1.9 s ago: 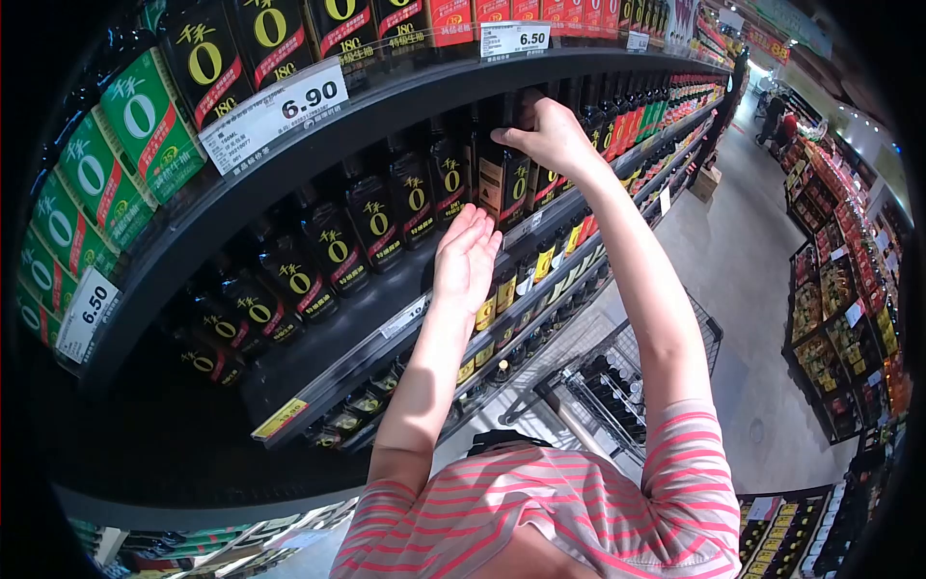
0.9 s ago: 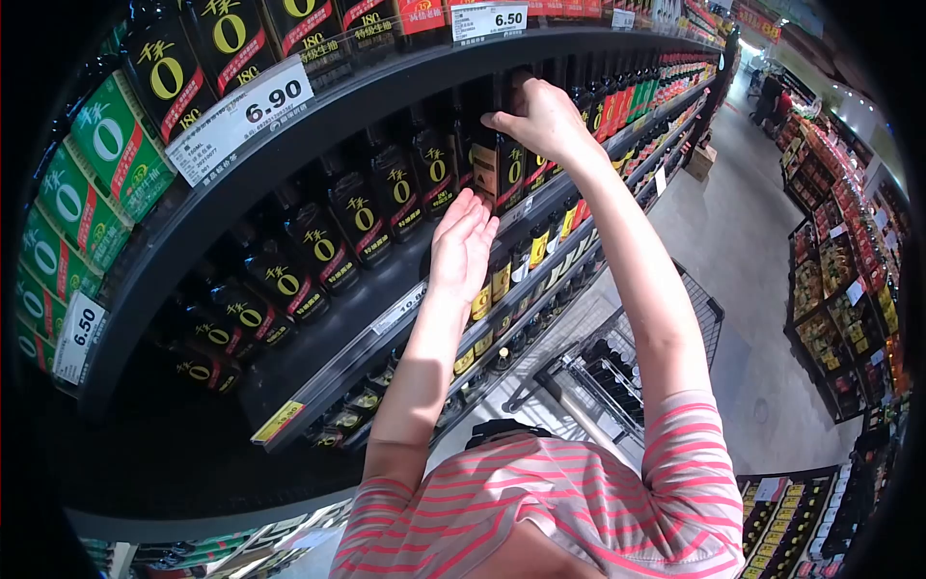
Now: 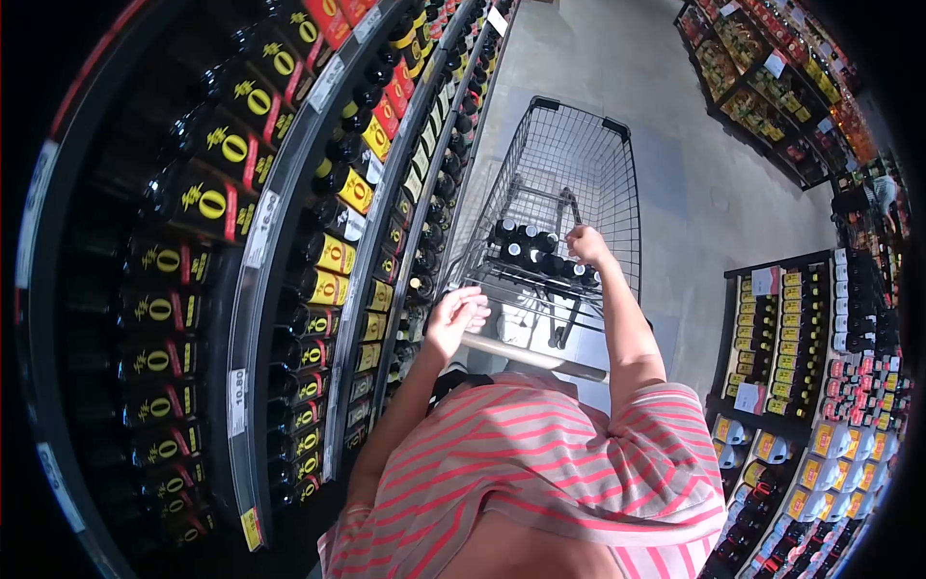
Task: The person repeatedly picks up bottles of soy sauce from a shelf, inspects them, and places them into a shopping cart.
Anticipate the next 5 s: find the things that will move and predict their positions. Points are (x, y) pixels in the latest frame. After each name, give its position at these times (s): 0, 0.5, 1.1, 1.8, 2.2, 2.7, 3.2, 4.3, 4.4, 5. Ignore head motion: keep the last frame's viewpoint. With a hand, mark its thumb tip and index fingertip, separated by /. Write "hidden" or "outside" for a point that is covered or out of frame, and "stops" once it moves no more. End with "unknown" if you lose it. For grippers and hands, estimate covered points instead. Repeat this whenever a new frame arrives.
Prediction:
dark soy sauce bottle with black and yellow label: hidden (552, 258) (542, 253) (579, 196) (487, 229) (410, 273) (324, 275) (182, 269) stops
left hand: (472, 305)/(477, 291) (463, 298)/(468, 287) (462, 301)/(463, 287) (466, 302)/(469, 288) (426, 272)/(434, 244) (372, 356)/(399, 315) (317, 385)/(267, 334) (189, 358)/(180, 320) (189, 358)/(180, 319) (191, 351)/(182, 312)
right hand: (568, 239)/(567, 240) (548, 250)/(553, 237) (544, 244)/(545, 235) (598, 192)/(599, 186) (555, 189)/(555, 167) (344, 211)/(361, 166) (290, 251)/(294, 155) (127, 275)/(111, 218) (118, 291)/(115, 222) (120, 271)/(117, 215)

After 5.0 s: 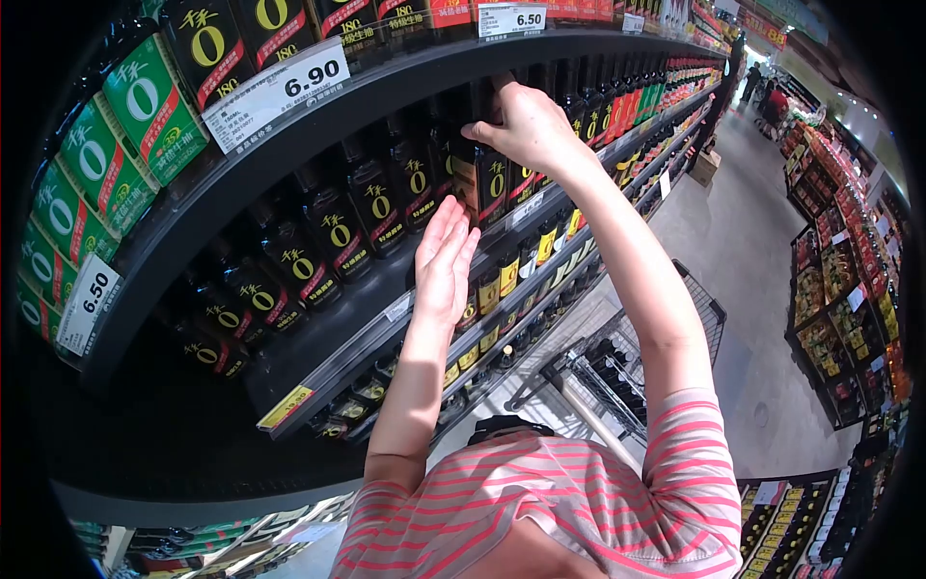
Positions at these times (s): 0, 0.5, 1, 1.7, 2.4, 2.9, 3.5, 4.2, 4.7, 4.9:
dark soy sauce bottle with black and yellow label: hidden hidden hidden hidden hidden (620, 363) (619, 364) (682, 322) (630, 315) (617, 305)
left hand: (457, 224)/(450, 200) (459, 224)/(451, 200) (547, 339)/(555, 328) (567, 368)/(573, 363) (579, 364)/(581, 359) (578, 359)/(579, 356) (577, 360)/(578, 356) (581, 358)/(584, 356) (572, 334)/(583, 328) (553, 332)/(579, 331)
right hand: (472, 129)/(503, 104) (471, 129)/(496, 90) (638, 334)/(644, 328) (636, 377)/(636, 381) (641, 364)/(641, 363) (618, 358)/(621, 346) (618, 360)/(623, 354) (699, 326)/(701, 322) (687, 275)/(694, 265) (661, 241)/(662, 232)

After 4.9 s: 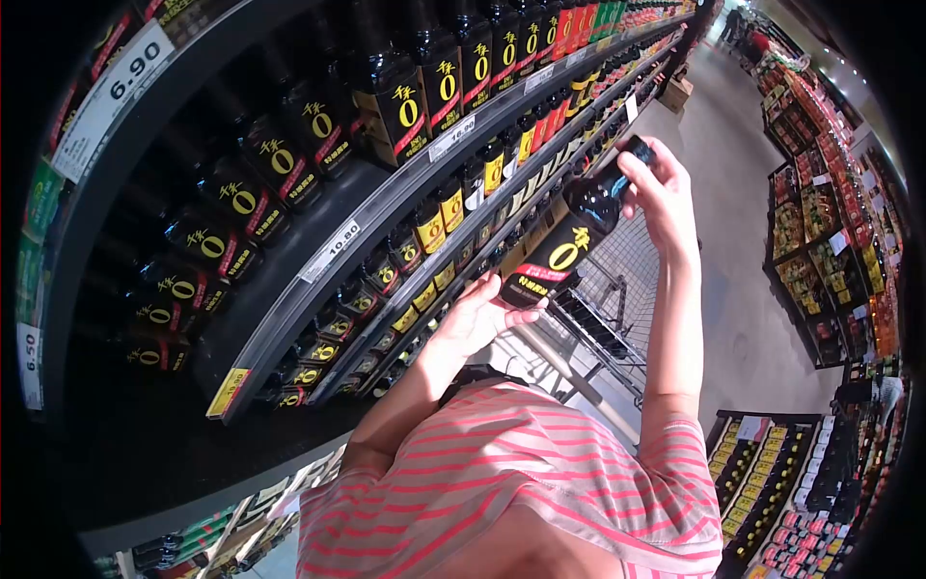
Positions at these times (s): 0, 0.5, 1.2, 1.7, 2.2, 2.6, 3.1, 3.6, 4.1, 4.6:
dark soy sauce bottle with black and yellow label: (567, 239) (534, 224) (490, 202) (363, 124) (356, 139) stops
left hand: (494, 274)/(526, 269) (457, 279)/(482, 246) (386, 299)/(365, 218) (303, 241)/(286, 193) (310, 214)/(308, 178) (306, 209)/(307, 174) (307, 209)/(313, 173) (314, 213)/(316, 177) (504, 289)/(511, 277) (545, 306)/(547, 300)
right hand: (617, 162)/(620, 153) (588, 154)/(599, 115) (597, 168)/(603, 90) (353, 102)/(376, 32) (299, 101)/(342, 55) (303, 97)/(332, 39) (312, 88)/(336, 34) (313, 87)/(344, 34) (609, 235)/(609, 240) (589, 282)/(596, 279)

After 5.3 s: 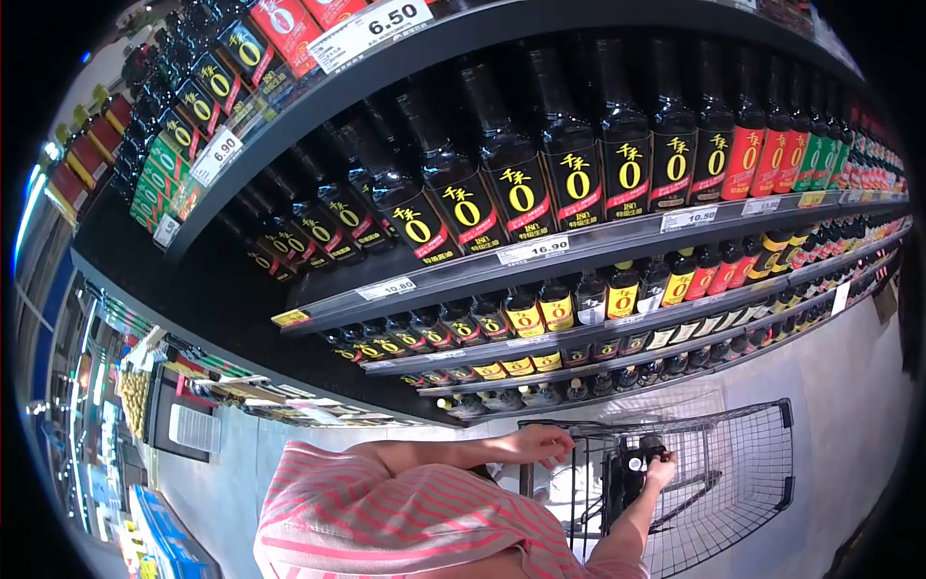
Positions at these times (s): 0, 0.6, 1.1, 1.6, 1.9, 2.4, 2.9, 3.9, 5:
dark soy sauce bottle with black and yellow label: (650, 457) (687, 472) (628, 488) (423, 414) (388, 382) (299, 283) (352, 239) (369, 233) (370, 236)
left hand: (561, 451)/(571, 448) (560, 453)/(570, 451) (516, 440)/(544, 439) (364, 396)/(404, 402) (342, 382)/(370, 386) (282, 311)/(283, 263) (300, 280)/(335, 250) (326, 274)/(356, 246) (403, 410)/(422, 410)
right hand: (656, 458)/(664, 454) (695, 488)/(702, 483) (623, 546)/(636, 554) (366, 376)/(403, 374) (317, 347)/(354, 327) (227, 304)/(221, 265) (303, 210)/(321, 176) (319, 189)/(327, 135) (604, 457)/(619, 460)

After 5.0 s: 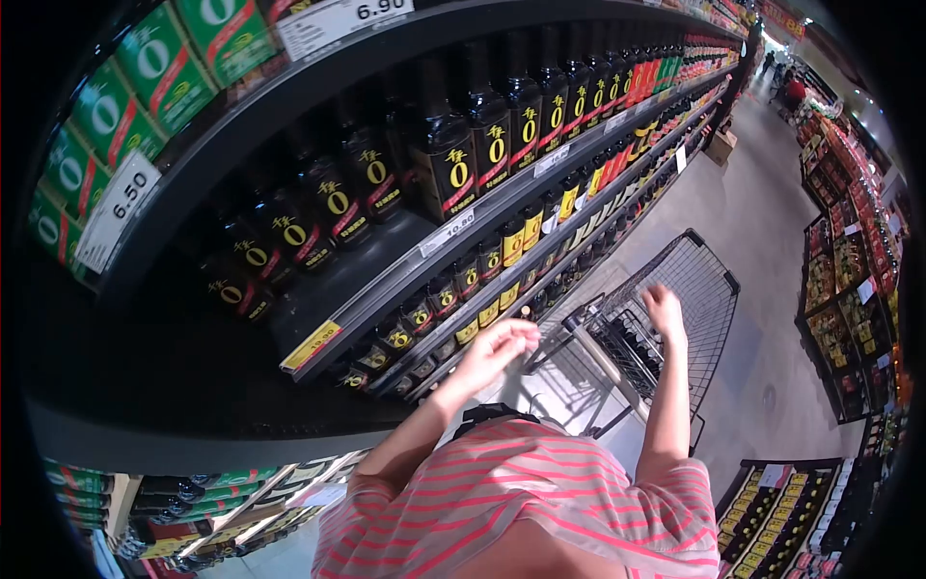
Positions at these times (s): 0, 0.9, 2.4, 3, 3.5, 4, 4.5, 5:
dark soy sauce bottle with black and yellow label: hidden hidden (655, 392) (679, 360) (684, 282) (615, 303) (553, 287) (520, 285)
left hand: (523, 340)/(534, 329) (606, 341)/(612, 336) (605, 330)/(609, 327) (607, 333)/(609, 330) (620, 306)/(620, 297) (562, 326)/(563, 312) (496, 326)/(539, 331) (465, 341)/(475, 302)
right hand: (644, 292)/(650, 291) (665, 334)/(667, 343) (658, 384)/(661, 378) (681, 358)/(682, 355) (713, 295)/(710, 283) (673, 278)/(669, 256) (580, 210)/(587, 202) (565, 225)/(578, 181)

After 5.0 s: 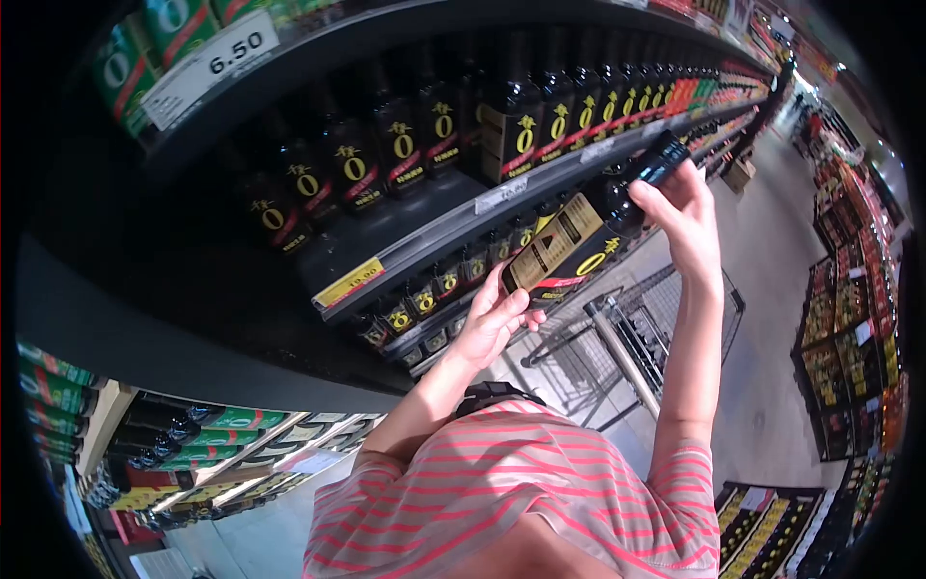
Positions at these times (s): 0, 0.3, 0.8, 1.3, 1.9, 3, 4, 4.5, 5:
dark soy sauce bottle with black and yellow label: (582, 239) (556, 175) (483, 137) (472, 144) (468, 141) (474, 146) stops
left hand: (518, 290)/(525, 259) (484, 241)/(447, 181) (425, 193)/(423, 160) (432, 190)/(432, 163) unknown
right hand: (634, 186)/(642, 156) (645, 141)/(658, 87) (486, 97)/(509, 56) (458, 93)/(493, 67) (498, 61)/(512, 44) (508, 58)/(531, 55) (482, 85)/(495, 50) (477, 90)/(497, 55) (584, 153)/(581, 146)

